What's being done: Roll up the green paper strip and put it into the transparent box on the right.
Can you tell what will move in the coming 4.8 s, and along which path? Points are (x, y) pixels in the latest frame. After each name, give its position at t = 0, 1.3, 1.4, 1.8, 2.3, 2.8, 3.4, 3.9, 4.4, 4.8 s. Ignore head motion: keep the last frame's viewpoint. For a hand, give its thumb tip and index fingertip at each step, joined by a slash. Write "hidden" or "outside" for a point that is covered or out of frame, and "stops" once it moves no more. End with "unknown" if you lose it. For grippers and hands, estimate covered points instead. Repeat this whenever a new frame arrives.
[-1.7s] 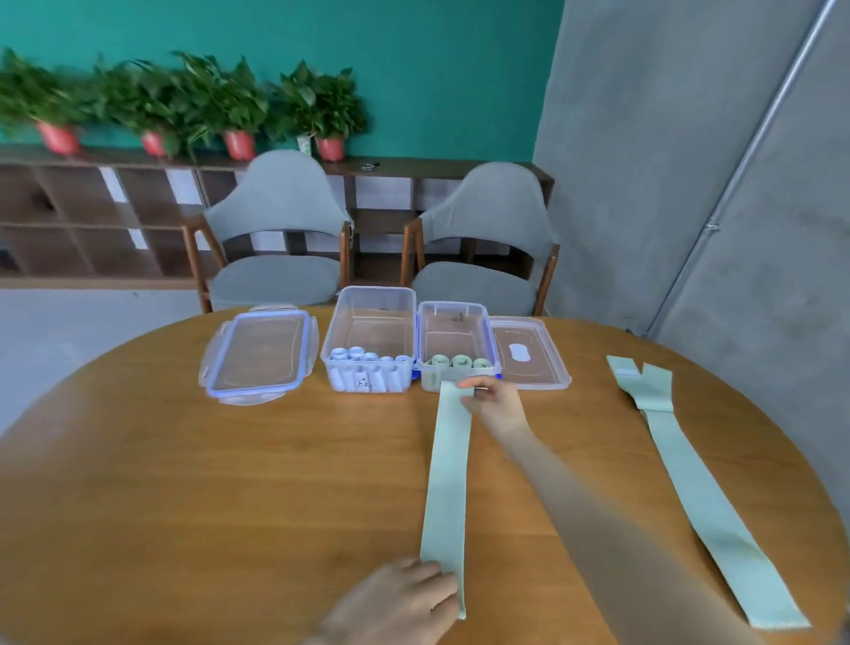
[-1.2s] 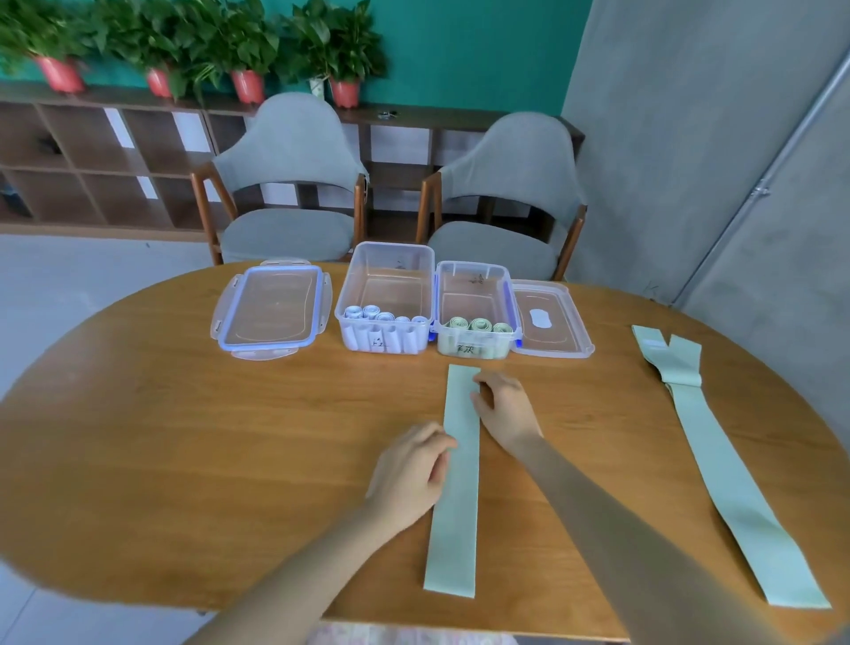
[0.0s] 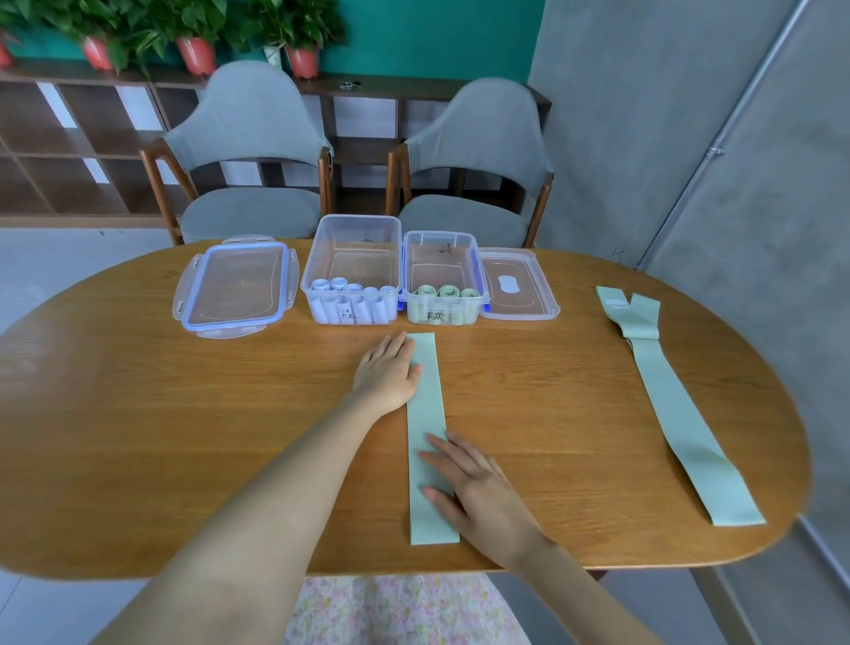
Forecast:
light green strip: (428, 428) (427, 449) (428, 451) (428, 458) (426, 451) (426, 451) (426, 440) (426, 439) (425, 430) (426, 429)
left hand: (416, 361)/(409, 334) (424, 542)/(424, 539) (420, 539)/(422, 541) (412, 535)/(417, 543) (408, 521)/(425, 529) (429, 534)/(428, 536) (406, 512)/(419, 525) (427, 526)/(428, 533) (425, 512)/(429, 515) (431, 502)/(429, 511)
right hand: (424, 487)/(419, 448) (443, 540)/(439, 533) (445, 540)/(441, 536) (448, 536)/(441, 536) (452, 514)/(441, 521) (441, 533)/(441, 533) (450, 510)/(439, 516) (447, 511)/(443, 519) (440, 518)/(435, 512) (439, 502)/(439, 505)

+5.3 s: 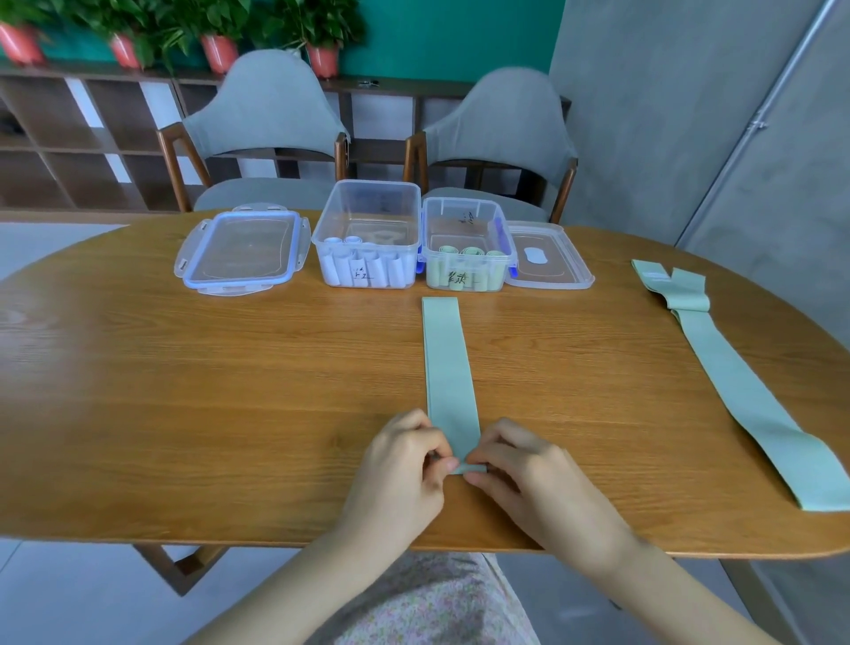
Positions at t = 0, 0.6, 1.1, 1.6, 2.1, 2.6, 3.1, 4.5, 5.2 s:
light green strip: (450, 380) (449, 374) (451, 371) (444, 377) (443, 371) (443, 366) (443, 375) (444, 365) (434, 365)
left hand: (450, 456)/(449, 467) (451, 450)/(445, 458) (441, 448)/(442, 451) (440, 443)/(447, 450) (439, 446)/(445, 437) (439, 423)/(444, 415) (435, 427)/(441, 423) (424, 418)/(435, 420) (416, 417)/(429, 420)
right hand: (465, 473)/(467, 469) (466, 453)/(472, 456) (470, 447)/(467, 448) (470, 450)/(468, 450) (471, 445)/(469, 442) (463, 445)/(465, 425) (465, 443)/(465, 432) (471, 425)/(465, 438) (467, 416)/(467, 442)

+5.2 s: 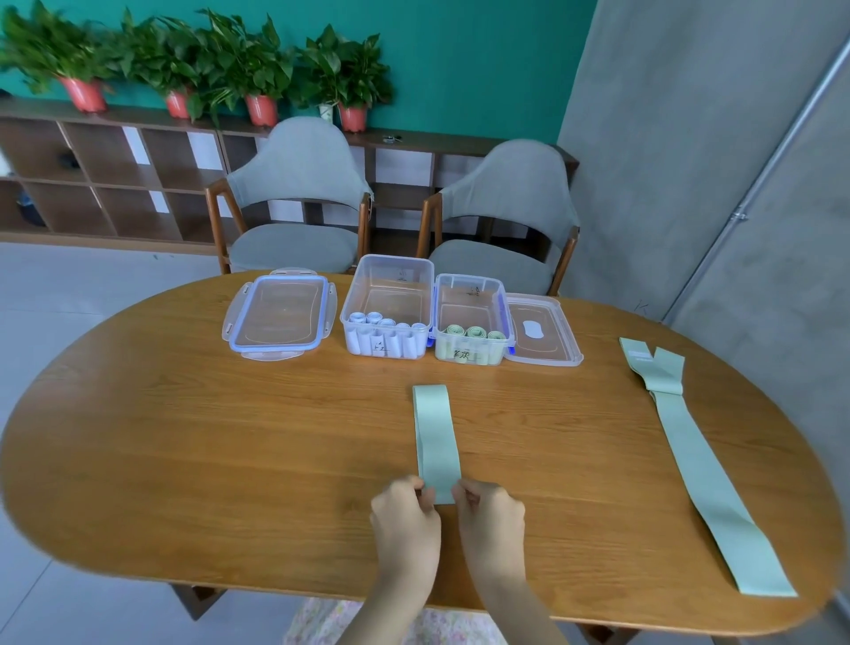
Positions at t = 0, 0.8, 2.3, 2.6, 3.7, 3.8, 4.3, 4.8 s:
light green strip: (437, 443) (436, 433) (440, 448) (438, 448) (433, 438) (433, 436) (433, 429) (434, 426)
left hand: (420, 488)/(430, 491) (422, 466)/(423, 460) (417, 469)/(421, 474) (420, 462)/(418, 475) (424, 451)/(419, 456) (425, 447)/(419, 459) (421, 435)/(417, 454) (418, 436)/(425, 446)
right hand: (462, 489)/(460, 513) (463, 471)/(454, 485) (450, 486)/(445, 505) (451, 476)/(448, 481) (449, 455)/(446, 461) (450, 456)/(445, 470) (448, 445)/(441, 459) (450, 435)/(443, 454)

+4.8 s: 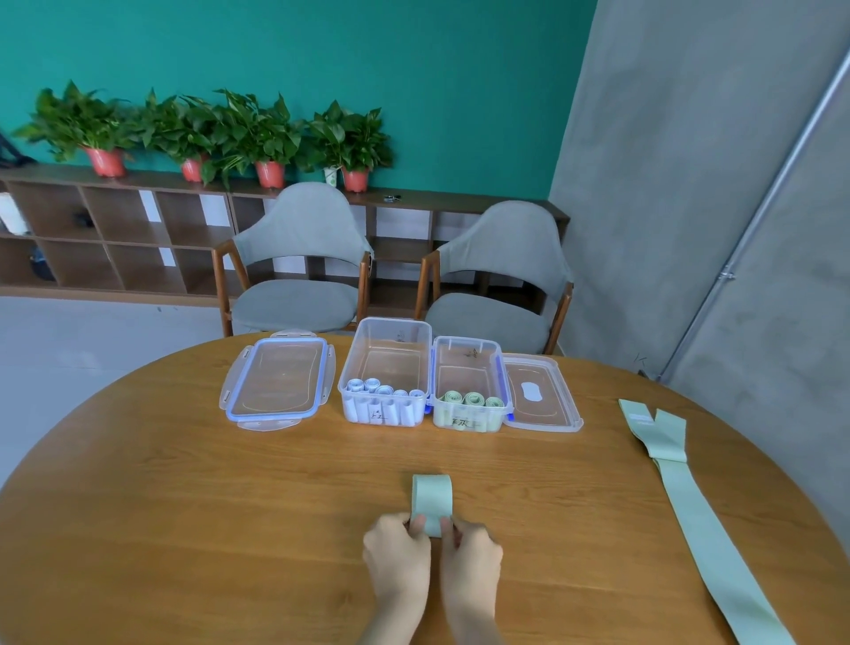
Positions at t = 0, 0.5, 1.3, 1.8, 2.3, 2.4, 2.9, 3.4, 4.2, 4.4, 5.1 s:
light green strip: (432, 504) (429, 508) (429, 520) (431, 528) (430, 529) (431, 529) (423, 516) (427, 500) (441, 466) (454, 447) (445, 376)
left hand: (415, 517)/(423, 527) (412, 522)/(421, 548) (414, 524)/(417, 523) (414, 517)/(413, 521) (415, 516)/(415, 532) (412, 511)/(407, 538) (422, 530)/(430, 501) (435, 490)/(432, 502) (449, 458)/(450, 466) (454, 439)/(462, 451) (454, 396)/(434, 354)
right hand: (448, 515)/(441, 535) (452, 517)/(444, 543) (445, 520)/(435, 532) (443, 519)/(437, 533) (444, 522)/(440, 524) (448, 514)/(445, 518) (436, 497)/(426, 504) (436, 483)/(429, 500) (454, 460)/(441, 464) (464, 440)/(454, 448) (445, 369)/(450, 373)

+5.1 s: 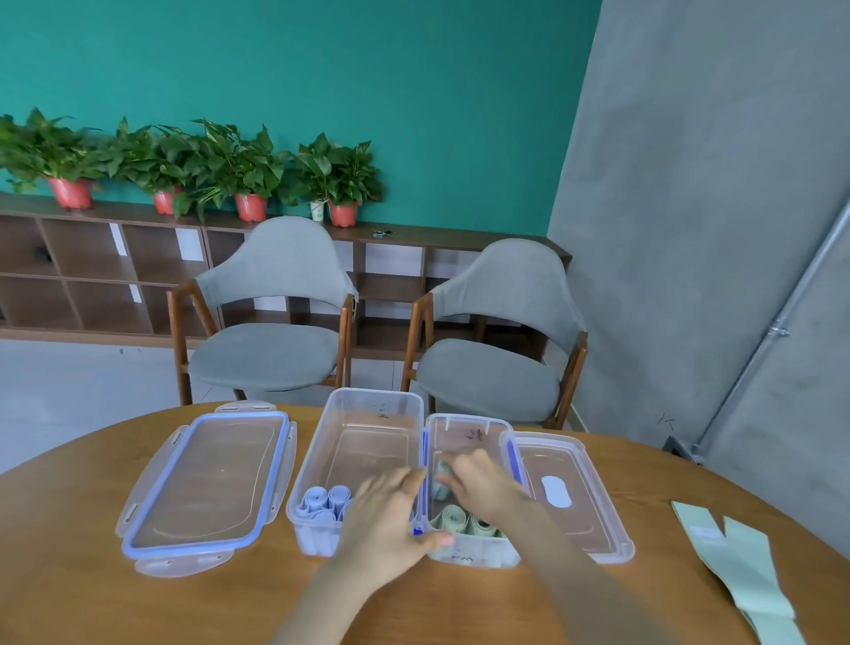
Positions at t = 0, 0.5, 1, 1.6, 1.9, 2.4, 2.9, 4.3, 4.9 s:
light green strip: (442, 481) (441, 502) (442, 514) stops
light green strip with white label: (774, 625) (774, 625) (774, 625) (774, 625) (774, 625) (774, 625) (774, 625) (664, 527) outside
left hand: (456, 525)/(428, 452) (456, 521)/(428, 451) (456, 522)/(428, 451) (456, 521)/(429, 451) (457, 522)/(428, 452) (456, 520)/(428, 449) (599, 558)/(588, 511) (730, 444)/(734, 443) (499, 614)/(495, 605)
right hand: (442, 470)/(449, 472) (434, 504)/(460, 504) (429, 507)/(449, 525) (432, 507)/(426, 508) (430, 502)/(426, 495) (450, 485)/(448, 458) (661, 562)/(647, 523) (798, 593)/(781, 595) outside

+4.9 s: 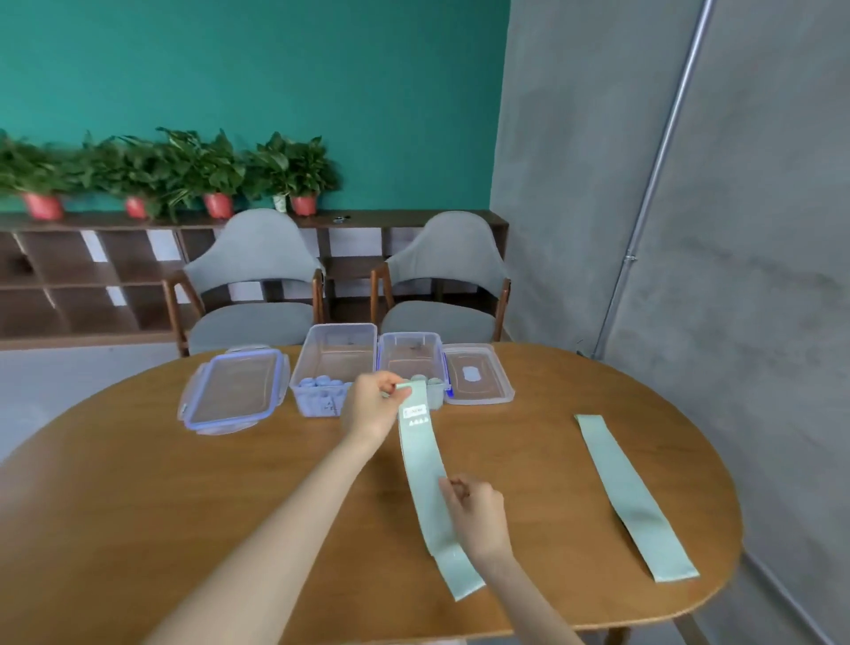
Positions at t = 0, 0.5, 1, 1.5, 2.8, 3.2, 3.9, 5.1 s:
light green strip with white label: (430, 489) (423, 491) (421, 500) (405, 508) stops
left hand: (408, 389)/(406, 388) (375, 427)/(382, 427) (388, 441)/(388, 433) (408, 435)/(402, 411) (383, 419)/(390, 416) (383, 419)/(388, 414) (385, 424)/(387, 414) (370, 634)/(384, 624)
right hand: (443, 478)/(452, 507) (436, 475)/(428, 470) (434, 513)/(431, 494) (399, 565)/(396, 513) (406, 586)/(397, 566) (407, 585)/(399, 567) (405, 589)/(409, 582) (417, 604)/(416, 601)

